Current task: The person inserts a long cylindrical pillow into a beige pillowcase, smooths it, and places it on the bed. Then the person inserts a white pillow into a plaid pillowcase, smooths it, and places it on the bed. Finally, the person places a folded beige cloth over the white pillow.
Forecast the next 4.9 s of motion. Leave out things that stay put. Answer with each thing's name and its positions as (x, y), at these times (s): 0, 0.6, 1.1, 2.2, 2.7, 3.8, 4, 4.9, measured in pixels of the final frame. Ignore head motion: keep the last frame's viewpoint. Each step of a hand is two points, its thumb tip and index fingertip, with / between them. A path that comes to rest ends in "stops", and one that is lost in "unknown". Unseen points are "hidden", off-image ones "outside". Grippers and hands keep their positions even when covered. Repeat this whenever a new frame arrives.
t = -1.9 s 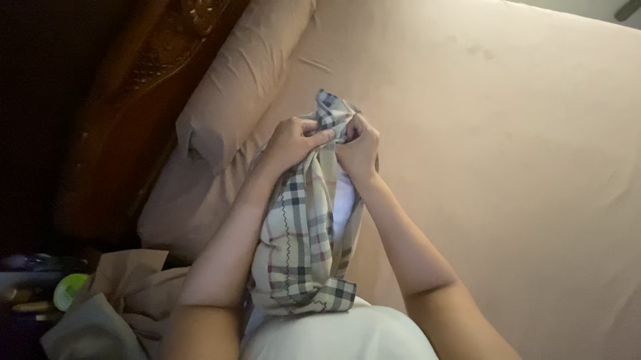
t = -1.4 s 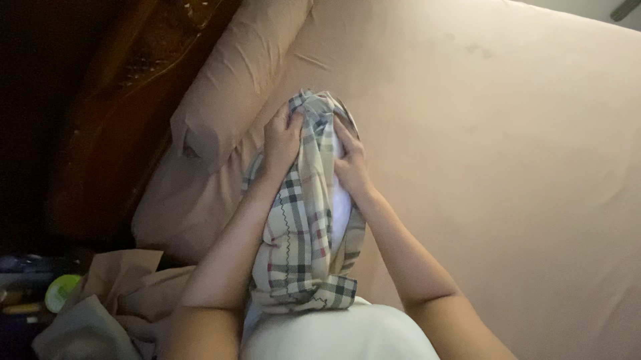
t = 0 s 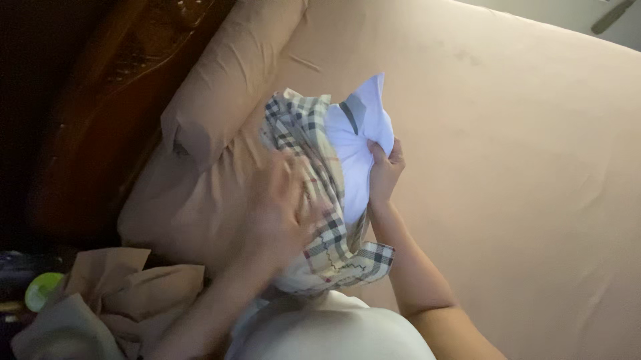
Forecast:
white pillow: (359, 140) (339, 131) (340, 134) (324, 144) (343, 135) (328, 166) (336, 162) (355, 165)
plaid pillowcase: (316, 200) (291, 191) (293, 197) (276, 212) (291, 200) (267, 196) (276, 186) (299, 184)
left hand: (326, 204)/(299, 157) (309, 224)/(310, 212) (279, 226)/(285, 226) (308, 248)/(267, 216) (268, 258)/(261, 236) (330, 238)/(279, 191) (330, 231)/(294, 192) (320, 263)/(278, 218)
right hand: (372, 143)/(376, 137) (320, 209)/(322, 171) (312, 230)/(308, 185) (296, 227)/(284, 209) (332, 204)/(318, 187) (340, 201)/(335, 173) (321, 244)/(330, 172) (355, 204)/(353, 187)

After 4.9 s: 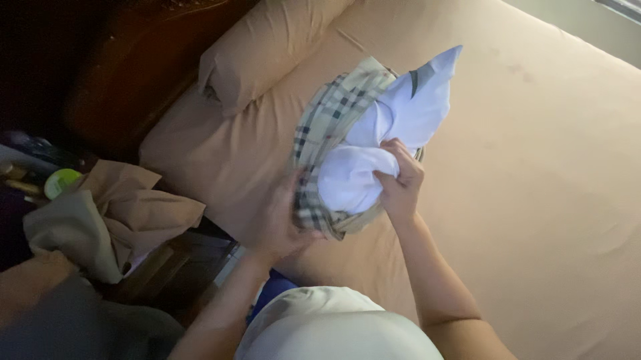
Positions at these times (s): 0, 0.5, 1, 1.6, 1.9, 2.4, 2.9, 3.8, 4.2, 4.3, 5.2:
white pillow: (383, 135) (377, 162) (379, 169) (369, 168) (369, 170) (339, 191) (329, 193) (305, 137) (277, 111) (283, 110) (376, 138)
plaid pillowcase: (320, 140) (325, 164) (339, 159) (318, 157) (317, 156) (325, 115) (297, 130) (339, 198) (308, 191) (312, 189) (342, 211)
left hand: (319, 223)/(291, 168) (354, 112)/(336, 94) (349, 112)/(347, 115) (324, 116)/(330, 117) (345, 93)/(343, 92) (398, 138)/(392, 122) (370, 128)/(370, 117) (317, 224)/(316, 131) (262, 156)/(278, 134) (265, 155)/(285, 137) (359, 124)/(374, 111)
right hand: (371, 175)/(374, 157) (361, 162)/(382, 120) (369, 160)/(372, 143) (379, 173)/(378, 164) (370, 169)/(373, 156) (426, 157)/(429, 143) (384, 138)/(381, 130) (357, 168)/(359, 147) (326, 122)/(334, 100) (325, 105)/(336, 83) (409, 137)/(412, 147)

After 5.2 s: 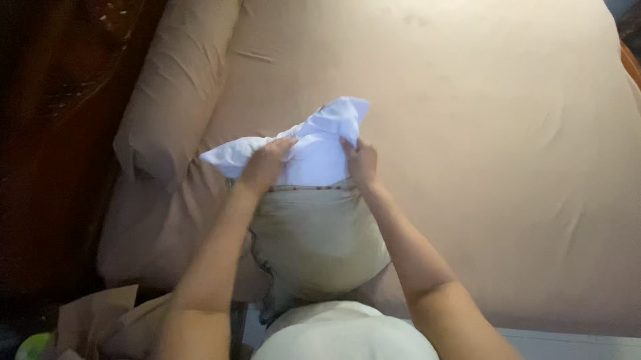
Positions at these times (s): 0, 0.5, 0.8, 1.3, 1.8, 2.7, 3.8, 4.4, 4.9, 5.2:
white pillow: (311, 155) (294, 124) (298, 131) (296, 143) (312, 145) (310, 155) (303, 146) (297, 147) (297, 149) (297, 155)
plaid pillowcase: (316, 240) (315, 217) (323, 228) (325, 233) (328, 242) (333, 252) (335, 232) (336, 228) (336, 228) (335, 238)
left hand: (287, 154)/(294, 136) (307, 183)/(297, 143) (316, 191)/(305, 160) (306, 196)/(284, 178) (291, 190)/(279, 177) (288, 228)/(280, 228) (347, 159)/(321, 128) (349, 146)/(335, 126) (334, 137)/(334, 136) (322, 142)/(323, 137)
right hand: (340, 138)/(347, 145) (320, 181)/(318, 146) (325, 185)/(322, 157) (305, 172)/(306, 151) (282, 169)/(285, 144) (294, 130)/(299, 129) (340, 181)/(347, 161) (344, 181)/(350, 164) (349, 175)/(362, 169) (353, 192)/(367, 196)

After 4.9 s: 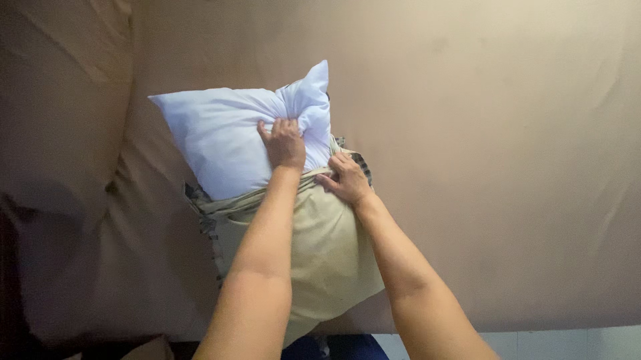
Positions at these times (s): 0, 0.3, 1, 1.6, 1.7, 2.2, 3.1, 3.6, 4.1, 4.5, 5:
white pillow: (250, 145) (252, 151) (259, 175) (261, 177) (255, 177) (250, 182) (271, 175) (247, 166) (251, 182) (243, 196) (248, 206)
plaid pillowcase: (306, 245) (305, 257) (298, 285) (301, 284) (296, 283) (289, 292) (293, 287) (271, 283) (285, 294) (288, 302) (295, 313)
left hand: (295, 129)/(295, 127) (281, 134)/(281, 129) (295, 161)/(277, 139) (264, 250)/(243, 228) (258, 251)/(232, 231) (250, 251)/(222, 231) (233, 241)/(231, 238) (211, 279)/(213, 270) (228, 294)/(223, 282) (237, 289)/(217, 278) (262, 253)/(213, 246)
right hand: (317, 179)/(332, 169) (323, 198)/(341, 200) (330, 249)/(340, 240) (272, 219)/(305, 179) (257, 219)/(294, 175) (205, 223)/(212, 168) (223, 177)/(223, 171) (200, 127)/(203, 119) (206, 162)/(209, 155) (213, 205)/(214, 178) (283, 234)/(287, 204)

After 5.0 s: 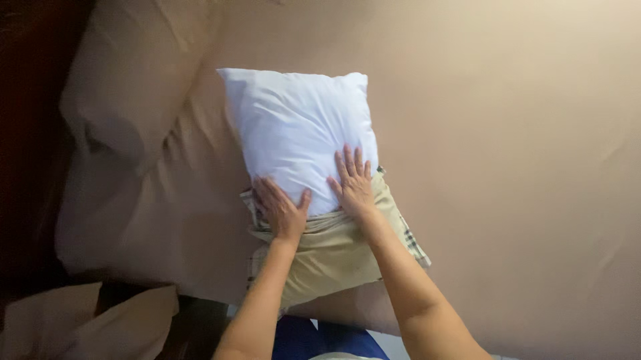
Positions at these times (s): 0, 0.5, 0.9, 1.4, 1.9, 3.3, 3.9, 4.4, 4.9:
white pillow: (302, 145) (303, 147) (297, 156) (293, 154) (293, 162) (294, 158) stops
plaid pillowcase: (330, 250) (341, 249) (352, 265) (353, 261) (346, 279) (325, 264) (311, 270) (309, 271) (305, 271)
left hand: (310, 191)/(265, 175) (354, 176)/(332, 142) (377, 179)/(358, 135) (341, 158)/(343, 145) (328, 158)/(329, 150) (284, 255)/(263, 233) (250, 229)/(245, 216) (251, 244)/(252, 234) (245, 275)/(246, 264)
right hand: (328, 179)/(338, 152) (360, 205)/(367, 186) (356, 213)/(362, 196) (361, 219)/(379, 220) (371, 266)/(384, 270) (261, 225)/(259, 185) (241, 214)/(233, 203) (239, 207)/(240, 205) (239, 185)/(245, 186)

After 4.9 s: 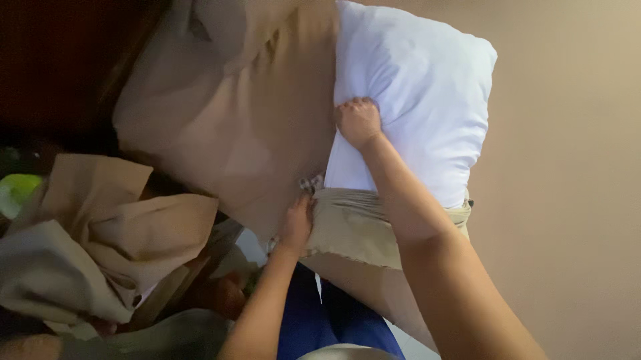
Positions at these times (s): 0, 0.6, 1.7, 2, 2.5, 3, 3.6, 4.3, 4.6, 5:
white pillow: (413, 108) (404, 110) (416, 133) (403, 136) (393, 134) (396, 138) (395, 146) (394, 137) (402, 134) (409, 144)
plaid pillowcase: (366, 228) (370, 240) (392, 250) (396, 259) (394, 255) (391, 261) (347, 262) (377, 254) (375, 246) (358, 268)
left hand: (306, 205)/(309, 195) (295, 242)/(296, 234) (407, 196)/(396, 161) (452, 218)/(460, 183) (447, 210)/(454, 185) (435, 206)/(441, 185) (454, 237)/(450, 200) (435, 204)/(441, 192) (440, 187)/(445, 177) (461, 184)/(464, 170)
right hand: (340, 114)/(344, 117) (328, 123)/(331, 121) (427, 223)/(444, 199) (451, 238)/(451, 217) (446, 235)/(444, 226) (443, 266)/(443, 256) (434, 241)/(432, 234) (426, 221)/(424, 214) (425, 242)/(417, 236) (414, 270)/(409, 268)

